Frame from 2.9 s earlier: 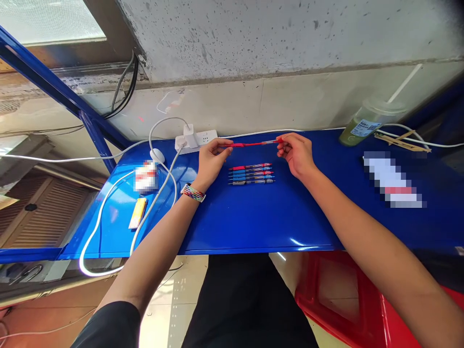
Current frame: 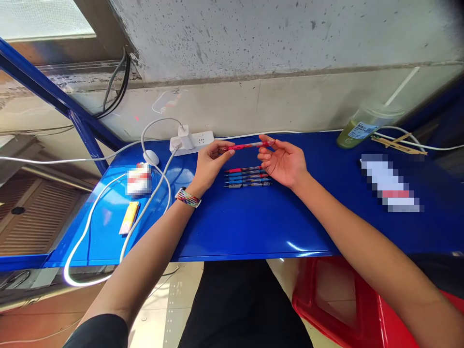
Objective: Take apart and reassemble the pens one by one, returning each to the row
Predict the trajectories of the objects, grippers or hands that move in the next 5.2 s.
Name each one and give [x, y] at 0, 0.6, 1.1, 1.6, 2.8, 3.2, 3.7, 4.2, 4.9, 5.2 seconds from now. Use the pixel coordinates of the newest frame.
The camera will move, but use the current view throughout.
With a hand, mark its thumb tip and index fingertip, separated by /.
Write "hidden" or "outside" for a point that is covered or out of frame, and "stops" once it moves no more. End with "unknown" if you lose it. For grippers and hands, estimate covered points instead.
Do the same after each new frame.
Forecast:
red pen: [247, 146] [247, 146] [247, 146] [246, 145] [249, 147] [248, 145] [248, 146] [247, 147] [244, 146] [247, 158]
left hand: [236, 152]/[234, 147] [236, 153]/[234, 146] [235, 152]/[233, 146] [234, 151]/[231, 146] [235, 154]/[232, 148] [235, 152]/[231, 147] [234, 153]/[232, 147] [235, 154]/[232, 148] [231, 151]/[230, 147] [237, 160]/[239, 160]
right hand: [271, 141]/[262, 137] [272, 145]/[270, 137] [273, 142]/[268, 134] [269, 142]/[266, 136] [275, 140]/[270, 135] [273, 145]/[270, 132] [271, 141]/[269, 137] [271, 141]/[269, 140] [263, 143]/[261, 140] [264, 158]/[259, 157]

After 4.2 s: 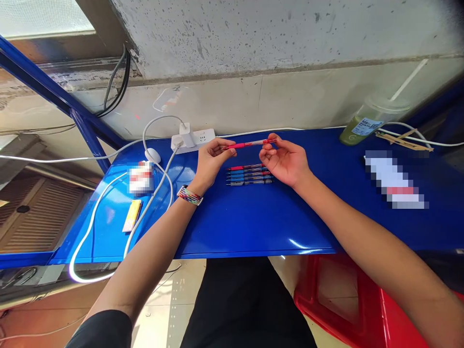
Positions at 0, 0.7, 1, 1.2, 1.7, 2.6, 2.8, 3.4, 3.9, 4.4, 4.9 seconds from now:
red pen: [249, 144] [246, 143] [249, 156] [249, 160] [250, 164] stops
black pen: [249, 183] [249, 183] [249, 183] [249, 183] [249, 183] [249, 183] [249, 183] [248, 184] [248, 192] [248, 160] [247, 149]
left hand: [237, 151]/[234, 145] [233, 149]/[231, 144] [239, 158]/[241, 158] [237, 164]/[241, 163] [233, 166]/[240, 166] [236, 152]/[241, 157] [233, 150]/[239, 156] [230, 149]/[237, 155] [229, 148]/[236, 155] [245, 155]/[247, 158] [234, 147]/[238, 146]
right hand: [273, 137]/[271, 137] [265, 140]/[263, 137] [266, 156]/[260, 155] [267, 160]/[260, 160] [266, 161]/[261, 164] [260, 154]/[254, 156] [260, 154]/[253, 156] [241, 181]/[242, 189] [238, 194]/[236, 195] [251, 161]/[242, 160] [262, 143]/[261, 147]

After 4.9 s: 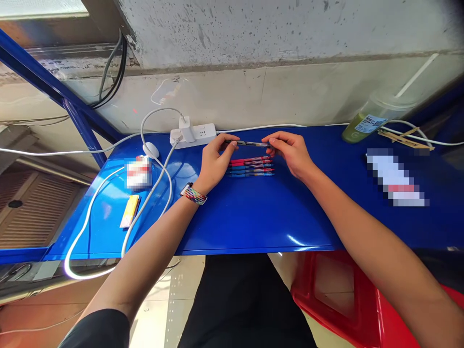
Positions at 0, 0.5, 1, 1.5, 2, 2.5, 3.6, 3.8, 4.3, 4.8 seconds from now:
left hand: [235, 143]/[240, 142] [235, 140]/[236, 145] [239, 146]/[241, 143] [242, 149]/[247, 146] [239, 137]/[237, 163] [242, 143]/[239, 137] [223, 135]/[225, 138] [224, 136]/[224, 137] stops
right hand: [265, 139]/[263, 143] [266, 141]/[266, 137] [266, 143]/[265, 139] [264, 142]/[264, 141] [263, 143]/[264, 140] [263, 140]/[263, 140] [276, 132]/[277, 136] [277, 131]/[277, 136] [281, 128]/[282, 134] [282, 129]/[281, 134]

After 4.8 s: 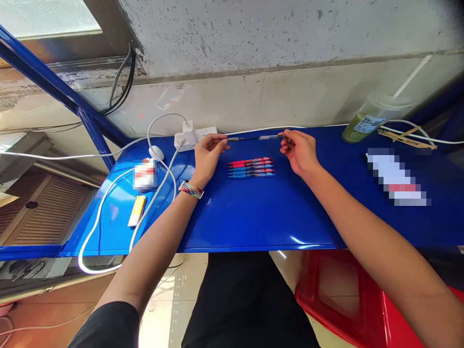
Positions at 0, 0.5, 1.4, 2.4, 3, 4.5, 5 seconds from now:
left hand: [226, 140]/[226, 138] [238, 148]/[239, 145] [239, 148]/[237, 139] [239, 149]/[240, 146] [239, 149]/[240, 146] [239, 149]/[238, 143] [239, 147]/[237, 142]
right hand: [281, 131]/[281, 135] [270, 134]/[272, 140] [267, 135]/[268, 140] [267, 136]/[267, 141] [266, 137]/[266, 141] [273, 137]/[270, 136] [274, 134]/[267, 134]

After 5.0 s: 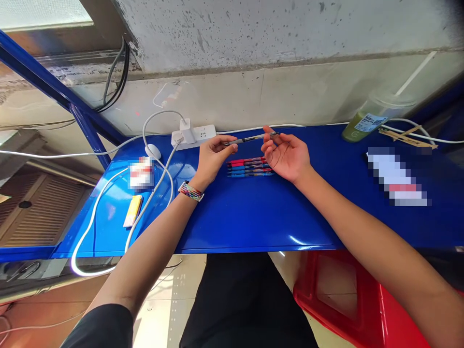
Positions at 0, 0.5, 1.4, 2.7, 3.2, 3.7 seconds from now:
black pen: [249, 139] [250, 140] [251, 140] [249, 154] [249, 156] [253, 155]
left hand: [238, 146]/[236, 141] [237, 146]/[236, 141] [239, 147]/[238, 142] [234, 157]/[237, 154] [232, 158]/[239, 157] [238, 146]/[239, 143]
right hand: [273, 133]/[266, 133] [272, 132]/[268, 131] [278, 130]/[269, 133] [263, 154]/[257, 154] [265, 153]/[258, 157] [266, 143]/[256, 139]

